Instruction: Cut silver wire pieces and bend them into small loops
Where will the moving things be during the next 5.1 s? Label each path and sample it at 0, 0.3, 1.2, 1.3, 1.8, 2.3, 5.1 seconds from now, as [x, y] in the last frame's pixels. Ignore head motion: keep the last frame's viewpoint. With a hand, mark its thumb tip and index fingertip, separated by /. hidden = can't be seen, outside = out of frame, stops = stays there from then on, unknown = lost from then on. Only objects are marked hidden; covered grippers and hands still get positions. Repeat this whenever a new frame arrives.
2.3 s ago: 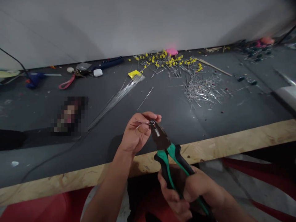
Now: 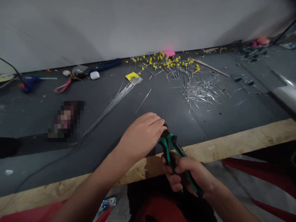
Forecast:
green and black pliers: [172, 148] [171, 147] [173, 155] [173, 156] [173, 153] [172, 156] [196, 146]
bent silver wire loop: hidden hidden [157, 121] [156, 122] [155, 123] [155, 126] [184, 117]
left hand: [166, 129]/[167, 129] [164, 124]/[166, 121] [153, 122]/[160, 121] [152, 123]/[157, 119] [157, 125]/[160, 121] [157, 129]/[162, 122] unknown
right hand: [177, 174]/[166, 162] [175, 173]/[163, 160] [183, 194]/[166, 174] [184, 199]/[167, 178] [176, 185]/[170, 175] [172, 186]/[168, 177] [196, 167]/[188, 156]

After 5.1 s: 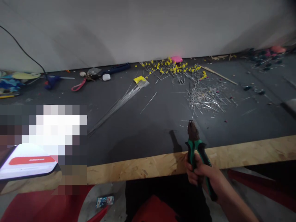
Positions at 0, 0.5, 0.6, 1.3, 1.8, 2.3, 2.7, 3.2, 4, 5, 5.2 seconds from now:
green and black pliers: [196, 151] [195, 149] [195, 149] [195, 149] [189, 152] [179, 152] [183, 154] [182, 154] [180, 162] stops
bent silver wire loop: [186, 121] [185, 121] [185, 121] [184, 121] [177, 123] [164, 123] [169, 124] [170, 124] [162, 130] stops
smartphone in dark patterned case: hidden hidden hidden [63, 120] [77, 108] [76, 112] stops
right hand: [194, 171]/[187, 160] [193, 169]/[187, 159] [192, 169]/[186, 159] [192, 168]/[186, 158] [184, 171]/[184, 167] [178, 176]/[174, 167] [181, 179]/[178, 171] [178, 176]/[177, 169] [188, 203]/[174, 181] [187, 202]/[173, 180] [189, 206]/[173, 181]

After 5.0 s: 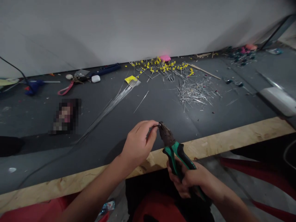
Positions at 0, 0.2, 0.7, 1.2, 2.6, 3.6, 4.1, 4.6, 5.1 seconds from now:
green and black pliers: [175, 153] [175, 154] [174, 155] [175, 155] [169, 147] [173, 150] [173, 148] [171, 147] [167, 143]
bent silver wire loop: [157, 126] [157, 126] [155, 128] [156, 129] [153, 123] [157, 121] [156, 122] [156, 121] [155, 120]
left hand: [156, 129]/[158, 125] [153, 129]/[158, 126] [153, 130]/[156, 128] [154, 131]/[157, 131] [152, 124]/[154, 125] [151, 122]/[152, 121] [152, 124]/[154, 124] [153, 123]/[155, 124] [151, 122]/[153, 125]
right hand: [184, 188]/[170, 171] [186, 191]/[170, 172] [180, 182]/[174, 173] [181, 176]/[176, 169] [171, 170]/[168, 161] [177, 178]/[166, 154] [178, 171]/[167, 144] [176, 169]/[163, 146] [173, 163]/[168, 157]

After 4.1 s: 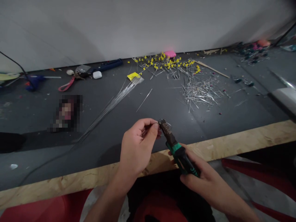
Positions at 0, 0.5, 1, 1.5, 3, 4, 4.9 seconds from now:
green and black pliers: [178, 151] [175, 149] [172, 145] [166, 132] [145, 109] [163, 96] [160, 110]
bent silver wire loop: [161, 123] [161, 122] [160, 121] [158, 110] [139, 91] hidden [143, 92]
left hand: [157, 125]/[159, 126] [158, 125]/[160, 125] [156, 123]/[157, 126] [149, 117]/[144, 112] [157, 114]/[151, 109] [157, 88]/[160, 94] [140, 95]/[141, 93]
right hand: [183, 176]/[171, 146] [181, 174]/[167, 148] [178, 167]/[172, 160] [169, 150]/[164, 145] [150, 130]/[148, 118] [164, 109]/[166, 98] [165, 118]/[154, 109]

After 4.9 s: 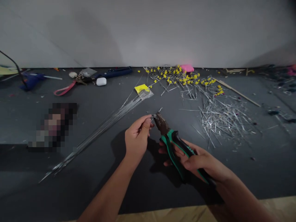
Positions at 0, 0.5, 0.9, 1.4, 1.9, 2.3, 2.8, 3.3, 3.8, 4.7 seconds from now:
green and black pliers: [174, 143] [172, 145] [183, 131] [185, 126] [184, 121] stops
bent silver wire loop: [154, 116] [148, 118] [142, 120] [164, 131] [179, 140] [177, 141] [174, 142] [172, 136] [161, 149] [165, 150]
left hand: [150, 120]/[151, 116] [143, 119]/[145, 114] [135, 117]/[138, 116] [158, 126]/[160, 127] [178, 144]/[180, 146] [177, 144]/[179, 148] [175, 147]/[174, 142] [167, 141]/[167, 137] [156, 154]/[159, 154] [160, 152]/[159, 153]
right hand: [184, 168]/[166, 143] [186, 173]/[165, 147] [184, 153]/[177, 138] [181, 138]/[185, 126] [183, 137]/[180, 135] [178, 142]/[177, 142] [176, 144]/[175, 141] [177, 144]/[175, 139] [168, 152]/[165, 149] [170, 153]/[167, 153]

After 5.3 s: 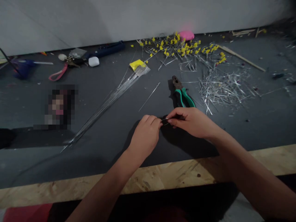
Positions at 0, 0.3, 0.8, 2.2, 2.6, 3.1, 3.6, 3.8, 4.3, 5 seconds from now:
bent silver wire loop: [165, 121] [165, 110] [165, 107] [165, 107] [164, 107] [161, 114] [162, 110] [164, 110] [167, 110] [166, 109]
left hand: [161, 124]/[161, 127] [164, 115]/[165, 118] [167, 114]/[168, 116] [167, 116]/[169, 118] [166, 116]/[165, 111] [166, 117]/[163, 109] [168, 119]/[165, 112] [168, 120]/[166, 111] [169, 123]/[170, 112] [163, 115]/[166, 113]
right hand: [169, 121]/[167, 122] [169, 119]/[165, 113] [170, 115]/[170, 115] [169, 114]/[168, 114] [170, 111]/[167, 112] [168, 116]/[164, 114] [168, 114]/[165, 114] [168, 114]/[167, 115] [170, 112]/[170, 117] [174, 110]/[172, 112]

